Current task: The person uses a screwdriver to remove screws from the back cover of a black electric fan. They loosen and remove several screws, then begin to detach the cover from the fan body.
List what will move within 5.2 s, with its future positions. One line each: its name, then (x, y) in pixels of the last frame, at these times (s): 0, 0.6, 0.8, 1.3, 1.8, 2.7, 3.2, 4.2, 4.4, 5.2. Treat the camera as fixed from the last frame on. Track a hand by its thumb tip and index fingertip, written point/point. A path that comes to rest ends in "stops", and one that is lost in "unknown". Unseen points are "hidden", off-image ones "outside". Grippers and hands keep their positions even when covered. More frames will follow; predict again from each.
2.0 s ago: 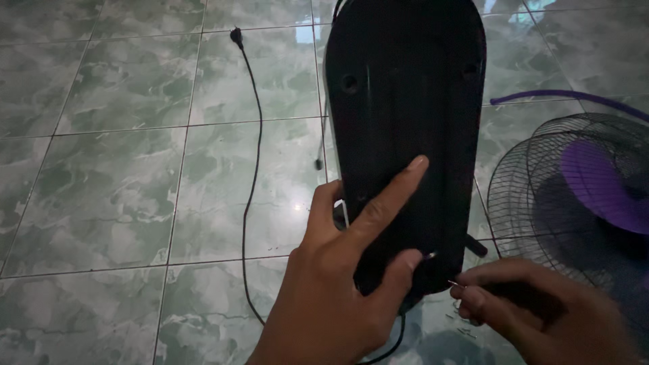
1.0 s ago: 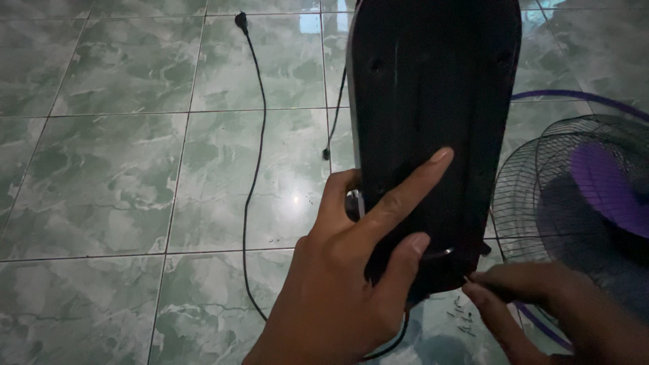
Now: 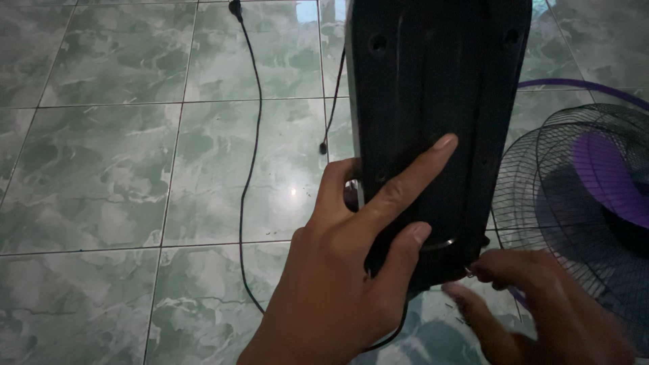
black fan body with back cover: (433, 127) (433, 126) (434, 128) (432, 129) (435, 130) (434, 162) (437, 165) (455, 158) (452, 152) (445, 149)
black-handled screwdriver: (485, 240) (485, 240) (485, 240) (485, 240) (485, 240) (485, 240) (493, 233) (568, 319) (567, 316) (556, 301)
small silver screw: (469, 271) (470, 270) (468, 270) hidden hidden (503, 307) (503, 307) (503, 307) (505, 301) (502, 285)
left hand: (422, 225)/(443, 140) (423, 225)/(440, 142) (426, 222)/(445, 137) (426, 223)/(447, 138) (427, 220)/(449, 133) (431, 260)/(454, 138) (445, 294)/(471, 140) (461, 269)/(486, 116) (455, 266)/(477, 120) (461, 263)/(473, 114)
right hand: (463, 299)/(490, 258) (456, 289)/(488, 243) (474, 297)/(488, 262) (473, 290)/(486, 262) (466, 277)/(480, 263) (507, 224)/(517, 231) (497, 259)/(502, 247) (563, 358)/(552, 299) (554, 351)/(547, 291) (574, 349)/(578, 292)

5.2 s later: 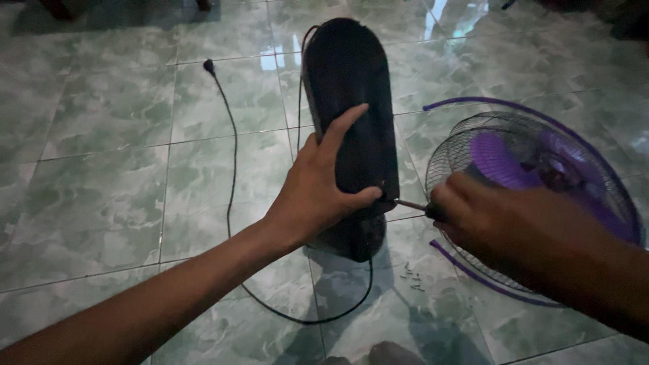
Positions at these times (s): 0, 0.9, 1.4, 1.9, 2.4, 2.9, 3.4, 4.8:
black-handled screwdriver: (434, 211) (436, 207) (413, 206) (411, 204) (420, 207) (414, 200) (409, 200) (407, 200)
left hand: (376, 196)/(362, 105) (381, 199)/(360, 105) (377, 202)/(361, 110) (380, 196)/(361, 106) (376, 197)/(355, 108) (379, 194)/(356, 105) (376, 194)/(357, 104) (366, 182)/(351, 104)
right hand: (455, 244)/(455, 212) (464, 224)/(463, 203) (458, 229)/(439, 205) (435, 233)/(441, 213) (424, 234)/(450, 222) (450, 218)/(455, 205) (449, 223)/(435, 198) (455, 202)/(436, 185)

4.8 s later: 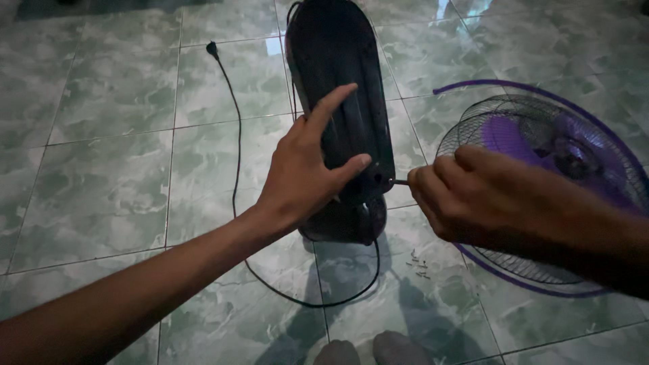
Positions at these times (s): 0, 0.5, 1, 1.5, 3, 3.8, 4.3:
black-handled screwdriver: (409, 182) (424, 180) (478, 264) (426, 297) (423, 308) stops
left hand: (366, 164)/(350, 82) (370, 161)/(353, 80) (362, 155)/(344, 76) (372, 159)/(353, 74) (365, 154)/(349, 78) (354, 143)/(344, 81) (356, 144)/(343, 84)
right hand: (459, 184)/(439, 167) (417, 197)/(458, 206) (495, 280)/(493, 262) (428, 307)/(429, 290) (367, 201)/(367, 182) (358, 194)/(363, 182) (357, 197)/(369, 186)

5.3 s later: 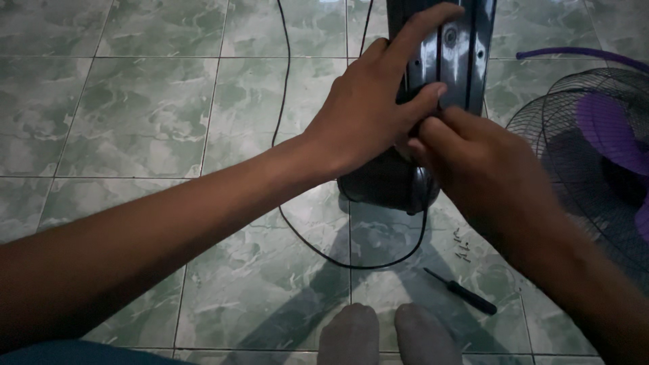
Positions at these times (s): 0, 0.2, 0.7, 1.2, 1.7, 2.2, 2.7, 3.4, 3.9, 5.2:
black-handled screwdriver: (462, 292) (462, 292) (462, 292) (462, 292) (462, 292) (483, 255) (494, 164) (489, 158) (466, 157) (474, 143)
left hand: (440, 93)/(450, 8) (436, 93)/(446, 10) (439, 92)/(447, 9) (440, 92)/(442, 7) (431, 93)/(438, 13) (437, 107)/(444, 13) (442, 104)/(452, 2) (441, 106)/(449, 9) (446, 100)/outside (433, 100)/(456, 49)
right hand: (413, 154)/(429, 147) (412, 158)/(434, 146) (427, 165)/(429, 142) (425, 168)/(435, 140) (446, 227)/(473, 234) (495, 281)/(493, 258) (497, 194)/(500, 154) (500, 191)/(494, 146) (495, 192)/(474, 155) (475, 178)/(496, 142)

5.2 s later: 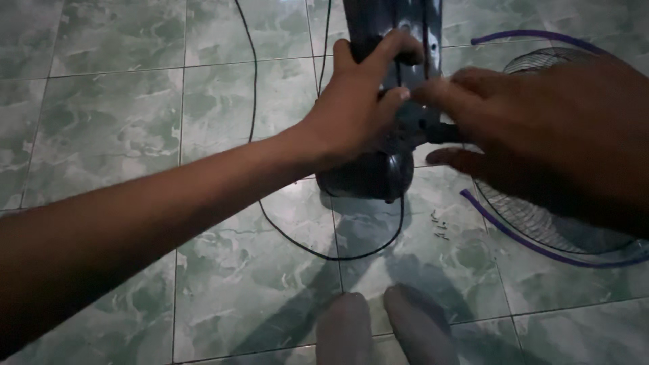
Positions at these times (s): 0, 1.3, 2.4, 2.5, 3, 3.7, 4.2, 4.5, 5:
black fan body with back cover: (396, 51) (392, 46) (398, 51) (397, 51) (394, 57) (386, 62) stops
black-handled screwdriver: (438, 133) (429, 133) (425, 130) (424, 129) (423, 131) (406, 133) (439, 131) (418, 136) (418, 133)
left hand: (399, 96)/(415, 47) (404, 94)/(416, 58) (408, 97)/(419, 60) (409, 95)/(419, 58) (409, 95)/(418, 56) (402, 97)/(405, 62) (402, 92)/(406, 54) (401, 91)/(406, 59) (404, 96)/(408, 61)
right hand: (444, 164)/(459, 129) (447, 155)/(476, 139) (426, 164)/(444, 154) (420, 158)/(443, 153) (451, 155)/(457, 142) (439, 147)/(441, 133) (426, 155)/(441, 133) (430, 159)/(444, 152) (444, 156)/(438, 134)

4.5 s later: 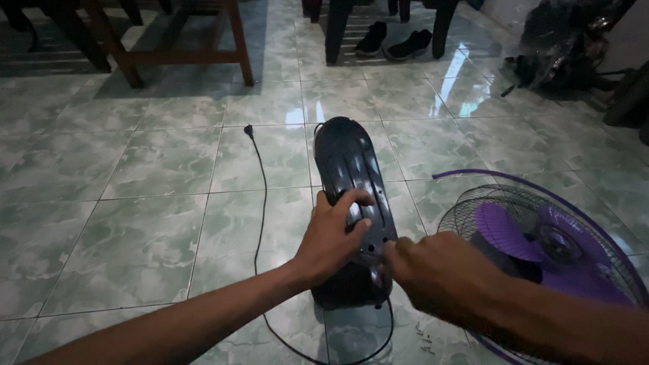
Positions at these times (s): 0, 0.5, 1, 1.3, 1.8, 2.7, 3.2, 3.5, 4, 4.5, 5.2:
black fan body with back cover: (353, 201) (355, 201) (355, 200) (355, 201) (357, 192) stops
black-handled screwdriver: (379, 259) (380, 255) (415, 240) (477, 340) outside outside outside outside outside outside (409, 288)
small silver screw: hidden hidden hidden hidden hidden (401, 279) (365, 258) (363, 259) (361, 265) (365, 261) (365, 261)
right hand: (395, 274)/(407, 267) (408, 271)/(401, 252) (417, 259)/(444, 266) (488, 342)/(490, 340) outside (410, 293)/(410, 280) (375, 274)/(371, 255) (372, 276)/(368, 262) (370, 278)/(375, 259) outside (410, 310)/(401, 277)

